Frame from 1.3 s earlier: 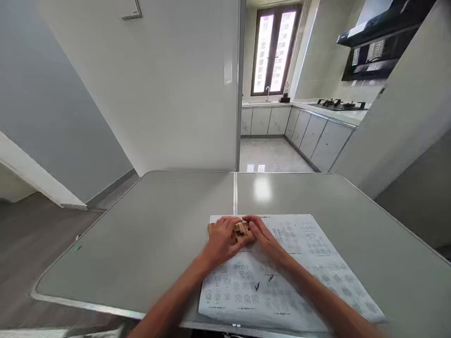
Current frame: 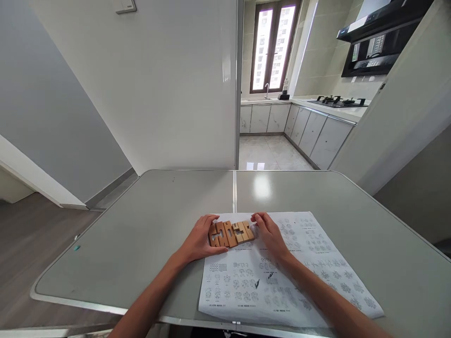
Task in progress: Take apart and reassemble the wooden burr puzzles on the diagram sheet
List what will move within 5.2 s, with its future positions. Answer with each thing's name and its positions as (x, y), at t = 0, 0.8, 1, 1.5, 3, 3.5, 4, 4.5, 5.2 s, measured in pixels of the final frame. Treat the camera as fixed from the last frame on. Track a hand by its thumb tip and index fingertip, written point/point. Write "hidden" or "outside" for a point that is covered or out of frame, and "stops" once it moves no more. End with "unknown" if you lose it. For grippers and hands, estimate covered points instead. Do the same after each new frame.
dark notched wooden slat: (214, 236) (216, 237) (216, 236) (216, 239) (214, 246) (209, 249) stops
dark notched wooden slat: (222, 235) (221, 233) (221, 233) (221, 235) (218, 243) (215, 248) (215, 248) (218, 244) (218, 250)
dark slotted wooden slat: (230, 234) (229, 231) (229, 231) (229, 232) (228, 240) (228, 245) (227, 245) (228, 244) (230, 251)
light notched wooden block: (237, 233) (237, 233) (237, 233) (237, 233) (237, 233) (238, 236) (237, 234) (229, 223) (228, 221)
light notched wooden block: (243, 231) (243, 231) (243, 231) (243, 231) (243, 231) (243, 237) (243, 233) (234, 222) (235, 222)
light notched wooden block: (249, 230) (249, 230) (249, 230) (249, 230) (249, 231) (249, 231) (248, 232) (238, 220) (241, 222)
left hand: (226, 251)/(222, 219) (231, 247)/(226, 218) (231, 247)/(226, 219) (232, 249)/(227, 220) (229, 257)/(225, 225) (217, 269)/(214, 229) (220, 264)/(217, 230) (217, 264)/(214, 230) (209, 264)/(214, 233)
right hand: (258, 215)/(253, 220) (257, 215)/(252, 220) (256, 215)/(252, 220) (256, 216)/(252, 220) (255, 217)/(252, 221) (239, 251)/(233, 234) (245, 247)/(237, 225) (235, 230)/(229, 214) (233, 272)/(219, 239)

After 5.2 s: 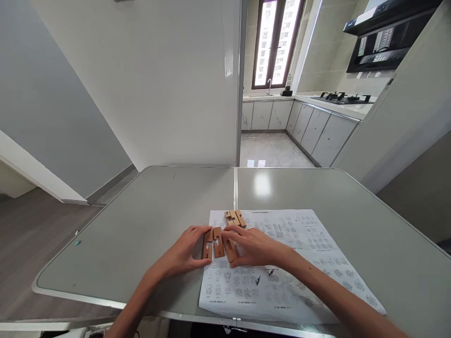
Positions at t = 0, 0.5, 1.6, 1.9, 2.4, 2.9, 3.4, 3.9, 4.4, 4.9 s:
dark notched wooden slat: (207, 245) (207, 238) (227, 227) (228, 228) (231, 233) (244, 228) (239, 237) (223, 210) (215, 208) (221, 209)
dark notched wooden slat: (218, 242) (218, 242) (218, 242) (218, 242) (218, 242) (218, 242) (218, 242) (218, 242) (216, 247) (225, 256)
dark slotted wooden slat: (230, 248) (234, 256) (246, 221) (243, 223) (246, 225) (240, 229) (243, 232) (223, 207) (215, 205) (221, 207)
left hand: (209, 261)/(214, 230) (207, 244)/(199, 247) (231, 220)/(227, 233) (232, 222)/(229, 234) (234, 224)/(232, 235) (238, 225)/(234, 236) (240, 231)/(240, 241) (222, 211)/(227, 217) (215, 209)/(218, 210) (220, 211)/(224, 215)
right hand: (233, 268)/(219, 236) (237, 276)/(223, 243) (245, 236)/(246, 208) (245, 242)/(244, 210) (250, 245)/(245, 212) (243, 252)/(241, 215) (251, 252)/(241, 220) (244, 241)/(240, 216) (230, 269)/(216, 257) (232, 278)/(221, 245)

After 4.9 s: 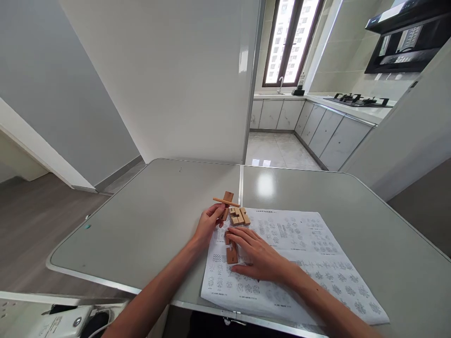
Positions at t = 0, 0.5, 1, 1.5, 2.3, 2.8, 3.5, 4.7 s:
dark notched wooden slat: (226, 204) (229, 203) (237, 209) (240, 211) (241, 211) (242, 212) (242, 211) (247, 219)
dark notched wooden slat: (231, 248) (248, 222) (256, 216) (259, 221) (257, 221) (257, 220) (255, 220) (252, 225)
dark slotted wooden slat: (226, 202) (229, 203) (237, 214) (241, 215) (241, 214) (242, 215) (242, 215) (243, 218)
left hand: (226, 206)/(228, 210) (229, 207)/(232, 210) (239, 220)/(237, 221) (241, 221)/(240, 220) (241, 221)/(231, 206) (242, 223)/(236, 211) (240, 221)/(234, 202) (247, 228)/(245, 209)
right hand: (233, 271)/(224, 238) (250, 236)/(248, 217) (259, 224)/(251, 209) (254, 230)/(253, 206) (253, 230)/(250, 207) (253, 227)/(250, 210) (253, 228)/(249, 210) (249, 234)/(244, 215)

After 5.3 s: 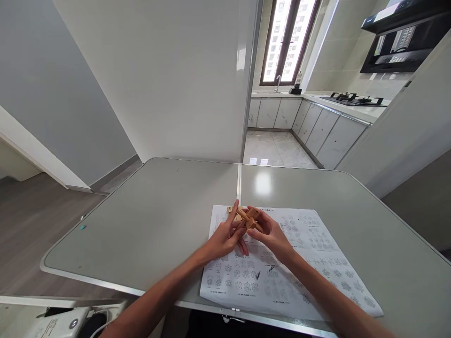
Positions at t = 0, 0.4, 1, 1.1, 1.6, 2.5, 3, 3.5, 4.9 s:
dark notched wooden slat: (249, 217) (252, 216) (275, 194) (278, 193) (306, 193) (307, 196) stops
dark notched wooden slat: (250, 223) (252, 223) (277, 199) (280, 197) (310, 196) (309, 200) stops
dark slotted wooden slat: (243, 216) (244, 218) (275, 199) (278, 198) (308, 197) (307, 200) stops
light notched wooden block: hidden hidden (238, 215) (238, 215) (238, 215) (237, 214) (239, 215) (244, 220) (252, 223)
light notched wooden block: hidden hidden (243, 214) (243, 214) (243, 214) (243, 213) (244, 215) (251, 220) (258, 214)
left hand: (247, 230)/(238, 201) (247, 230)/(234, 197) (235, 216)/(233, 203) (237, 218)/(235, 206) (240, 228)/(237, 208) (239, 223)/(233, 205) (240, 226)/(235, 205) (242, 233)/(239, 207) (231, 204)/(231, 216)
right hand: (248, 230)/(247, 209) (248, 234)/(244, 210) (287, 197)/(275, 196) (287, 196)/(278, 195) (295, 197)/(314, 191) (296, 199)/(320, 189) (256, 222)/(252, 205) (251, 231)/(245, 209) (262, 211)/(254, 220)

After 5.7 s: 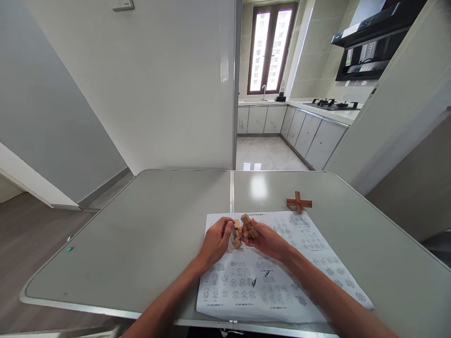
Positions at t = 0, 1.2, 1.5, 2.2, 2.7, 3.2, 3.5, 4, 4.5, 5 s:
light notched wooden block: (231, 235) (235, 230) (234, 231) (236, 233) (238, 232) (238, 230) (225, 218) (227, 222) (227, 221) (232, 227)
light notched wooden block: (249, 226) (243, 234) (237, 234) (241, 234) (241, 232) (236, 230) (224, 218) (228, 220) (228, 219) (232, 225)
left hand: (233, 224)/(237, 226) (236, 228)/(241, 222) (234, 226)/(239, 221) (243, 240)/(244, 221) (240, 232)/(243, 223) (246, 247)/(241, 224) (232, 224)/(229, 214) (236, 228)/(231, 215) (235, 228)/(230, 215) (241, 237)/(238, 220)
right hand: (252, 220)/(243, 232) (246, 228)/(248, 230) (243, 233)/(245, 236) (244, 226)/(254, 237) (247, 225)/(247, 229) (248, 222)/(247, 229) (243, 231)/(243, 224) (242, 238)/(241, 234) (244, 236)/(242, 218) (244, 236)/(238, 219)

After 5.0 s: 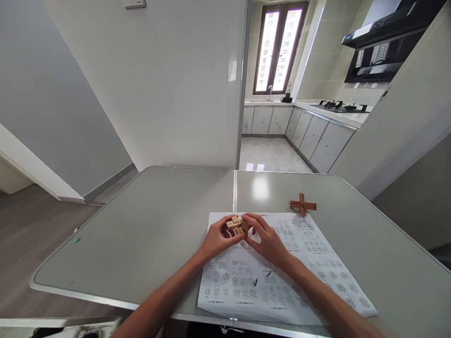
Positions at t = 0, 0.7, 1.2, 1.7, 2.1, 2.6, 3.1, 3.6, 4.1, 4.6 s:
light notched wooden block: (235, 225) (236, 225) (236, 225) (240, 229) (240, 231) (241, 233) (255, 214) (286, 209) stops
light notched wooden block: (244, 226) (243, 227) (241, 227) (243, 231) (243, 233) (244, 236) (258, 217) (288, 211) stops
light notched wooden block: (235, 223) (235, 222) (234, 223) (239, 229) (239, 231) (239, 234) (255, 214) (286, 209) stops
left hand: (244, 235)/(240, 219) (244, 235)/(242, 219) (245, 238)/(240, 217) (249, 247)/(245, 221) (249, 250)/(246, 223) (248, 248)/(247, 223) (245, 240)/(238, 212) (239, 232)/(239, 223) (238, 231)/(238, 227) (236, 227)/(237, 227)
right hand: (246, 235)/(241, 218) (246, 234)/(240, 217) (247, 235)/(242, 213) (250, 224)/(243, 222) (247, 230)/(242, 225) (250, 226)/(245, 232) (261, 212)/(259, 222) (283, 207)/(282, 210) (278, 208)/(275, 211) (252, 220)/(252, 228)

